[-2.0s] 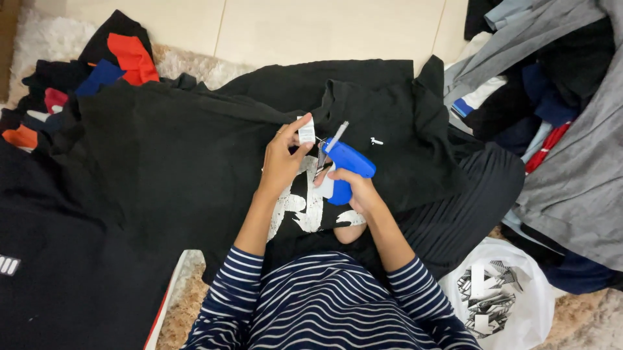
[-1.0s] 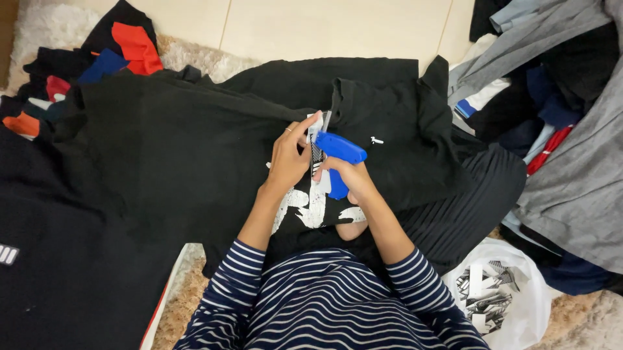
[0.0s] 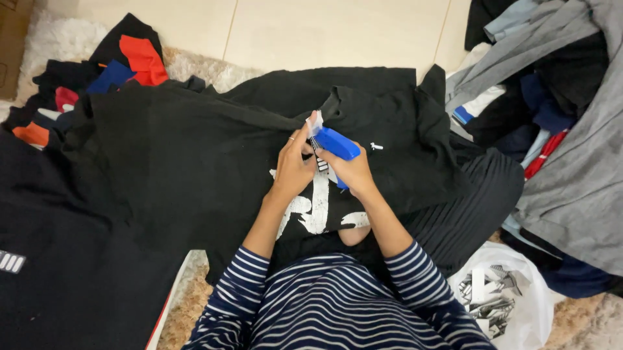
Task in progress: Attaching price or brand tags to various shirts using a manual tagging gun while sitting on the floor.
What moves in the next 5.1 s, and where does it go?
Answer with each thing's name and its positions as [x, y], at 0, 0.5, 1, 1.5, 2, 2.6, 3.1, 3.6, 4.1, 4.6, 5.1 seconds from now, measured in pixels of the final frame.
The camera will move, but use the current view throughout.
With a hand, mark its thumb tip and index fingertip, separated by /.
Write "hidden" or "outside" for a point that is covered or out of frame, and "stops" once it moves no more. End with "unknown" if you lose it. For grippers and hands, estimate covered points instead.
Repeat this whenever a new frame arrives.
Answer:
blue tagging gun: [337, 148] [352, 160] [350, 155] [354, 180] [350, 149] [421, 116] [466, 108] stops
black T-shirt with white character print: [272, 163] [272, 162] [274, 164] [273, 165] [273, 164] [269, 164] [270, 168] [271, 164] [268, 166] [263, 165] [86, 146]
black-and-white striped tag: [319, 157] [322, 140] [324, 134] [318, 144] [322, 149] [322, 143] [318, 134] [306, 126] [296, 127] [277, 132] hidden
left hand: [313, 158]/[313, 117] [304, 137]/[306, 109] [310, 133]/[306, 114] [310, 130]/[298, 109] [314, 140]/[302, 113] [307, 136]/[296, 111] [301, 139]/[291, 114] [201, 185]/[212, 170] [162, 246]/[144, 254] [117, 169]/[143, 159] outside
right hand: [320, 152]/[328, 151] [331, 161]/[336, 162] [324, 158]/[335, 158] [335, 186]/[338, 177] [326, 154]/[337, 150] [399, 127]/[422, 115] [458, 125]/[488, 110] [414, 157]/[439, 158] [434, 147]/[429, 141] [403, 155]/[396, 157] [328, 88]/[311, 71]

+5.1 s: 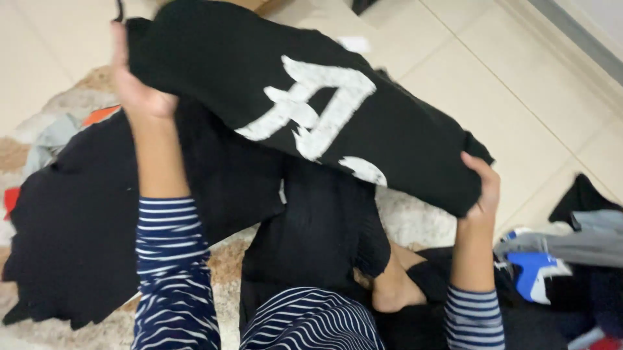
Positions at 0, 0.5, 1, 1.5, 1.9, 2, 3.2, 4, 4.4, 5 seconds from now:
black T-shirt with white character print: [307, 87] [75, 122] [167, 173] [162, 181] [166, 177] [168, 177] [172, 176] [170, 171] [165, 175] [159, 153]
black-and-white striped tag: hidden hidden hidden hidden hidden hidden hidden [72, 115] [85, 165] [105, 150]
left hand: [116, 27]/[146, 22] outside [45, 316]/[53, 307] [40, 310]/outside [53, 158]/[63, 162] [64, 164]/[66, 162] [72, 167]/[49, 165] [61, 136]/[70, 135] [68, 170]/[62, 160] [228, 157]/[227, 152]
right hand: [465, 160]/[458, 142] [289, 96]/[278, 84] [285, 159]/[287, 136] [295, 179]/[301, 143] [295, 177]/[304, 150] [294, 176]/[305, 152] [294, 177]/[304, 156] [291, 177]/[300, 150] [288, 175]/[300, 139] [304, 170]/[305, 156]

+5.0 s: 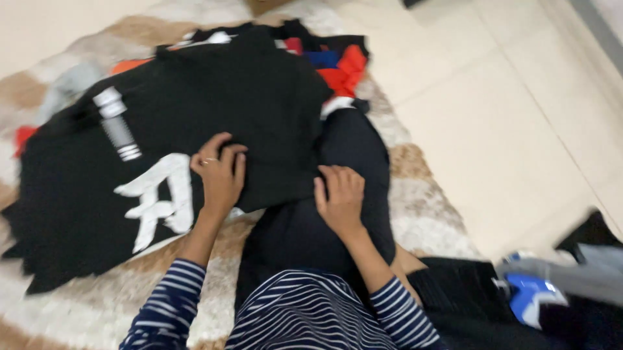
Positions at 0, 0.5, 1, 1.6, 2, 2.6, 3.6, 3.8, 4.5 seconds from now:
gray long-sleeved shirt: [589, 282] [589, 282] [589, 282] [589, 282] outside outside outside [565, 345] [569, 240]
left hand: [241, 156]/[241, 152] [401, 188]/[402, 166] [502, 335]/[510, 344] outside outside outside [562, 244]/[564, 255] [521, 198]/[519, 200] [507, 77]/[510, 59]
right hand: [316, 180]/[320, 166] [397, 233]/[405, 214] outside outside outside outside outside outside outside

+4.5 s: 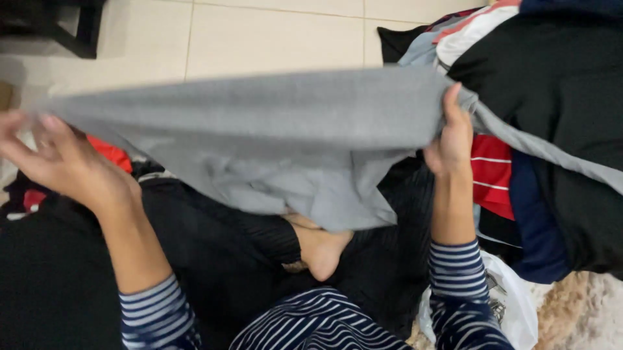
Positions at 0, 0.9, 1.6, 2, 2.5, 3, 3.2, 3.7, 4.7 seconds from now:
blue tagging gun: [396, 118] [396, 118] [396, 118] [396, 118] [283, 132] [334, 129] [360, 124] [367, 137] [374, 140]
gray long-sleeved shirt: [282, 136] [262, 187] [260, 241] [268, 236] [265, 234] [265, 234] [266, 233] [266, 232] [264, 237]
left hand: [54, 115]/[28, 105] [142, 216]/[138, 207] [148, 302]/[143, 286] [213, 199]/[207, 195] [260, 177]/[260, 166] [250, 173]/[232, 157] [246, 170]/[222, 150] [249, 172]/[244, 161] [420, 218]/[441, 216]
right hand: [458, 87]/[432, 85] [376, 187]/[392, 169] [399, 273]/[399, 263] [349, 190]/[348, 182] [303, 147]/[275, 138] [328, 146]/[328, 119] [346, 139]/[358, 113] [352, 156]/[361, 136] [465, 226]/[464, 216]

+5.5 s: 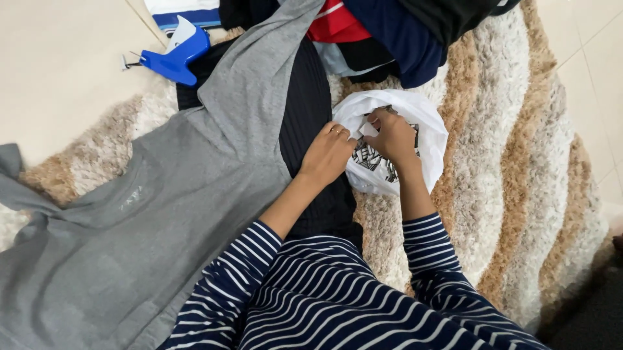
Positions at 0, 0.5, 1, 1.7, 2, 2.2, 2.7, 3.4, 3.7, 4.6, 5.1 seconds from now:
blue tagging gun: [176, 56] [176, 56] [176, 56] [176, 56] [176, 56] [172, 73] [192, 57] [152, 124] [159, 184] stops
black-and-white striped tag: [370, 127] [355, 112] [193, 137] [121, 186] [116, 199] [111, 205] [97, 216] [94, 205] [98, 204] [97, 209] [103, 206]
left hand: [346, 147]/[351, 142] [342, 131]/[344, 116] [166, 148]/[141, 129] [106, 188]/[105, 183] [99, 200]/[97, 194] [93, 206]/[90, 201] [79, 212]/[76, 204] [80, 203]/[71, 194] [89, 202]/[76, 194] [90, 206]/[69, 196] [97, 206]/[72, 194]
right hand: [368, 141]/[372, 123] [358, 121]/[367, 89] [213, 151]/[223, 115] [155, 207]/[152, 179] [155, 137]/[140, 115] [164, 91]/[146, 72] [203, 68]/[157, 52] [130, 158]/[105, 145] [101, 219]/[110, 207] [91, 215]/[108, 214] [96, 211]/[113, 212]

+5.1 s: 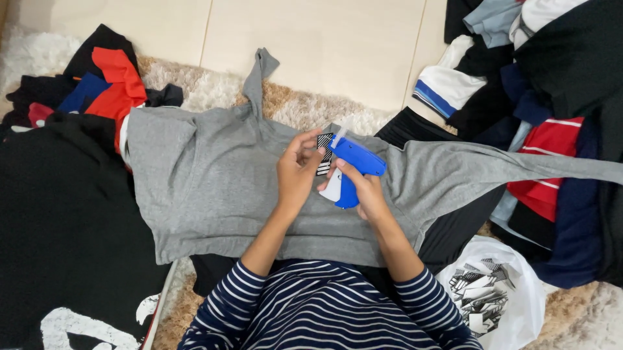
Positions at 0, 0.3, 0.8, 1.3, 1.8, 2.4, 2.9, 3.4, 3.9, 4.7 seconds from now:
blue tagging gun: [352, 167] [354, 167] [354, 170] [351, 175] [364, 182] [365, 181] [342, 165] stops
black-and-white striped tag: [325, 155] [327, 155] [328, 159] [332, 167] [348, 170] [348, 170] [321, 158] stops
left hand: [323, 152]/[320, 132] [328, 154]/[322, 137] [331, 157]/[329, 145] [328, 166]/[325, 154] [303, 149]/[308, 141] [302, 144]/[300, 130] [313, 147]/[312, 141] stops
right hand: [336, 158]/[332, 165] [335, 158]/[332, 164] [327, 166]/[332, 165] [328, 178]/[335, 162] [350, 181]/[348, 180] [349, 178]/[349, 177] [330, 163]/[328, 166] [331, 161]/[327, 159] stops

